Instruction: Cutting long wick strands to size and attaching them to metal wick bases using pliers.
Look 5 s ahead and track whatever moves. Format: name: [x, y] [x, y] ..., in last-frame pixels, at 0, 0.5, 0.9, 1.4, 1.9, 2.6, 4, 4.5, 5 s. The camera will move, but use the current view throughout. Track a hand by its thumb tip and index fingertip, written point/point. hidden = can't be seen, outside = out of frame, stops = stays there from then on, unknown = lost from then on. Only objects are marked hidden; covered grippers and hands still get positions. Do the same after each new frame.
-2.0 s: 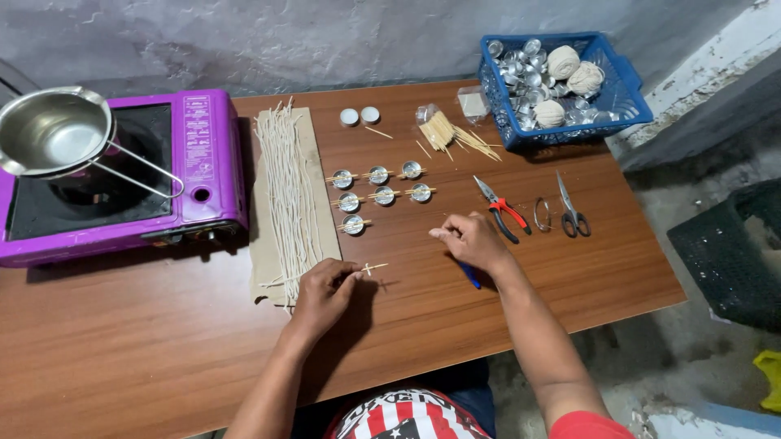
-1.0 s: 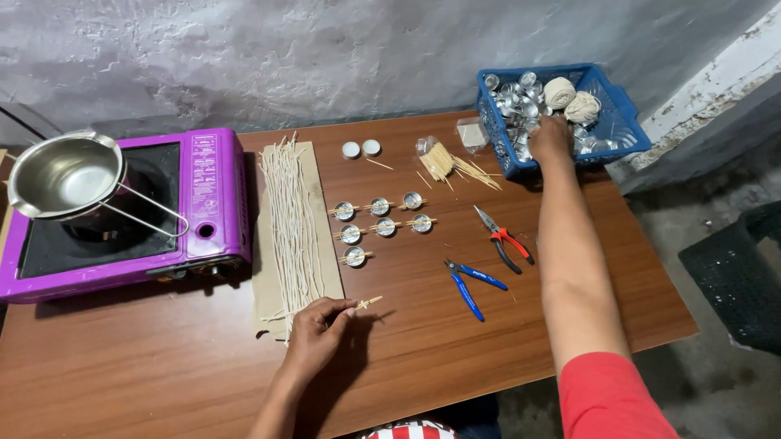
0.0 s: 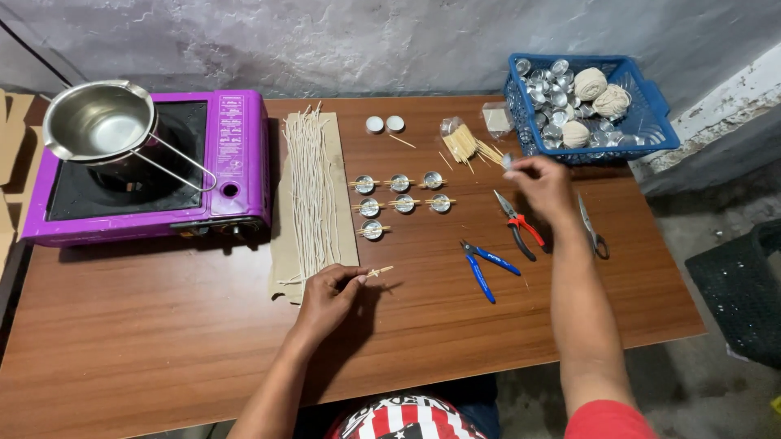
small aluminium tealight cup: [508, 162] [420, 232] [414, 228] stops
toothpick holder with short wick: [375, 272] [378, 277] [379, 278] [379, 280] [386, 282] [413, 226] stops
long white wick strand: hidden hidden hidden hidden hidden hidden [321, 257] [311, 260] [305, 282]
left hand: [361, 277]/[366, 269] [364, 283]/[369, 274] [366, 284]/[371, 275] [364, 284]/[372, 276] [371, 283]/[377, 272] [370, 303]/[375, 293] [320, 257]/[319, 251] [309, 264]/[311, 257] [306, 284]/[314, 274]
right hand: [510, 181]/[512, 174] [427, 245]/[425, 230] [414, 243]/[415, 214] [408, 243]/[410, 216] [402, 283]/[399, 279] [429, 225]/[425, 221] [435, 227]/[432, 223] [470, 263]/[470, 249] [472, 264]/[475, 254]

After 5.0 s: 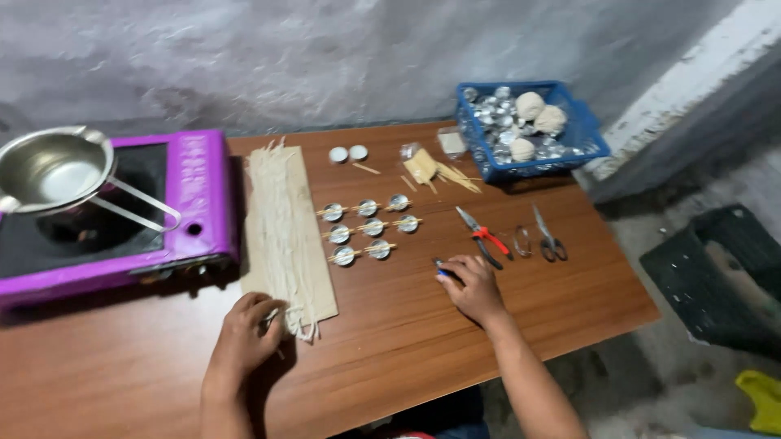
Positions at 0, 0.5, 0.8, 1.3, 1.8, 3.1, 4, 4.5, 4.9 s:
black-handled scissors: [548, 238] [543, 221] [546, 228] [552, 220] [416, 291] [342, 336] [351, 341] stops
long white wick strand: [275, 313] [282, 314] [280, 311] [291, 310] [302, 303] [319, 303] [329, 306] stops
left hand: [276, 316]/[284, 304] [282, 314]/[285, 309] [283, 312]/[283, 307] [294, 316]/[293, 306] [303, 304]/[300, 297] [322, 312]/[319, 302] [330, 314]/[328, 307] stops
right hand: [440, 276]/[442, 266] [548, 228]/[546, 218] [552, 242]/[555, 227] [541, 237]/[555, 228] [414, 321]/[411, 292] [339, 352]/[335, 341] [346, 359]/[343, 349] stops

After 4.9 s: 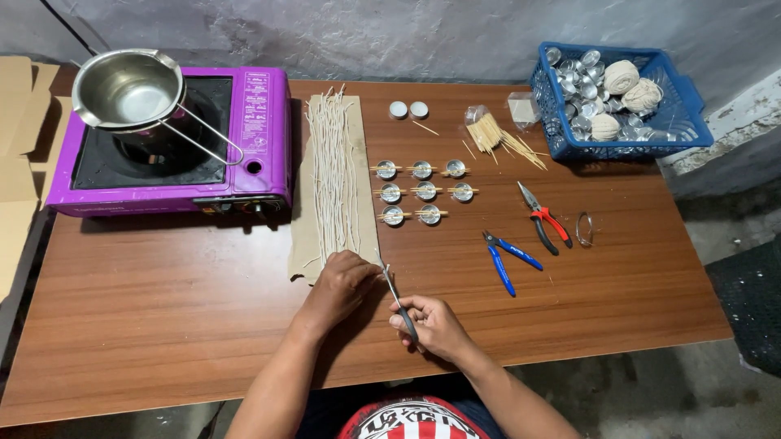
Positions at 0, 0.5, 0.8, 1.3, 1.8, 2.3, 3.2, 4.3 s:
black-handled scissors: [399, 305] [407, 299] [407, 297] [456, 269] [619, 213] [629, 236] [628, 225] [628, 232]
long white wick strand: [379, 271] [357, 259] [355, 259] [353, 260] [347, 256] [348, 255] hidden hidden
left hand: [380, 279]/[379, 269] [357, 263]/[356, 255] [352, 259]/[355, 257] [345, 261]/[350, 258] [346, 255]/[345, 253] [346, 255]/[344, 251] [338, 247]/[337, 240] [338, 245]/[336, 240]
right hand: [392, 320]/[390, 313] [409, 311]/[398, 278] [407, 308]/[397, 275] [465, 292]/[451, 263] [605, 235]/[621, 216] [632, 253]/[634, 246] [629, 235]/[628, 228] [484, 159]/[494, 152]

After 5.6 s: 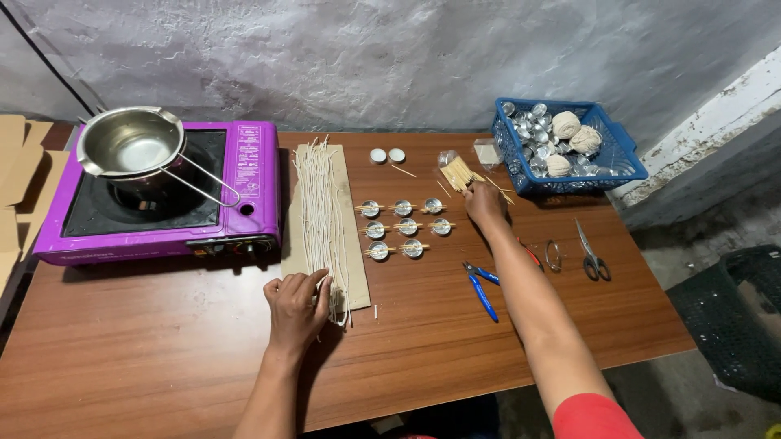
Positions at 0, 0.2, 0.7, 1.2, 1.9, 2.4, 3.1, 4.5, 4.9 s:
pair of wooden toothpicks: hidden hidden hidden hidden [476, 189] [448, 218] [396, 281] [391, 277] [393, 284]
left hand: [329, 279]/[327, 274] [330, 278]/[328, 274] [328, 279]/[328, 274] [330, 280]/[328, 276] [330, 280]/[328, 276] [338, 279]/[336, 274] [395, 279]/[392, 272] [386, 275]/[376, 266] [386, 283]/[387, 278]
right hand: [465, 194]/[468, 195] [467, 191]/[470, 196] [472, 194]/[472, 197] [473, 195]/[472, 195] [482, 196]/[480, 200] [455, 226]/[452, 223] [400, 284]/[396, 278] [402, 282]/[398, 278] [402, 287]/[399, 284]

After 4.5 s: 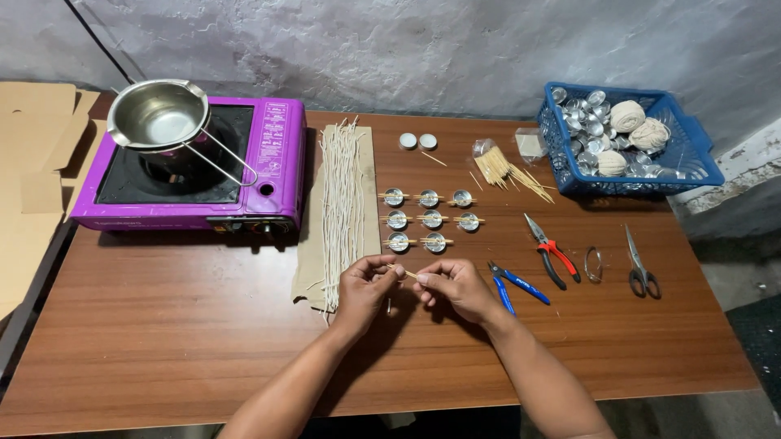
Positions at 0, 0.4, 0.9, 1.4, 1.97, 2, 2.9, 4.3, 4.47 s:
pair of wooden toothpicks: [408, 273] [408, 280] [402, 289] [396, 273] [398, 271] [398, 271] [403, 274] [406, 288] [410, 298]
left hand: [401, 271]/[393, 259] [401, 279]/[402, 274] [393, 291]/[394, 290] [391, 278]/[389, 276] [394, 278]/[391, 276] [395, 279]/[392, 276] [396, 281]/[396, 278] [401, 295]/[404, 295] [401, 305]/[404, 306]
right hand: [419, 279]/[415, 275] [418, 285]/[415, 281] [412, 291]/[411, 286] [504, 260]/[504, 256] [444, 275]/[441, 268] [437, 275]/[435, 269] [418, 279]/[417, 274] [409, 294]/[407, 289] [411, 292]/[409, 292]

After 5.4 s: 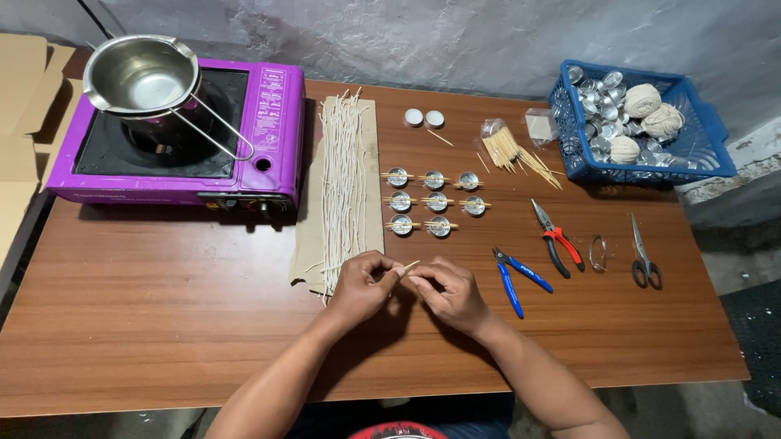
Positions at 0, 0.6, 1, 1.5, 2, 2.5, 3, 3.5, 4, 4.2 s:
pair of wooden toothpicks: [408, 267] [411, 294] [406, 293] [405, 277] [409, 269] [405, 306] [407, 289] [412, 275] stops
left hand: [400, 275]/[400, 275] [401, 295]/[401, 296] [400, 299]/[394, 302] [403, 283]/[400, 282] [403, 277]/[407, 275] [394, 307]/[394, 308] [402, 284]/[401, 289] [410, 280]/[412, 280] stops
right hand: [413, 277]/[408, 276] [412, 290]/[409, 292] [409, 287]/[411, 291] [411, 280]/[407, 279] [413, 279]/[407, 279] [409, 299]/[399, 296] [412, 292]/[410, 287] [417, 291]/[415, 286] [418, 281]/[414, 269] [420, 274]/[416, 275]

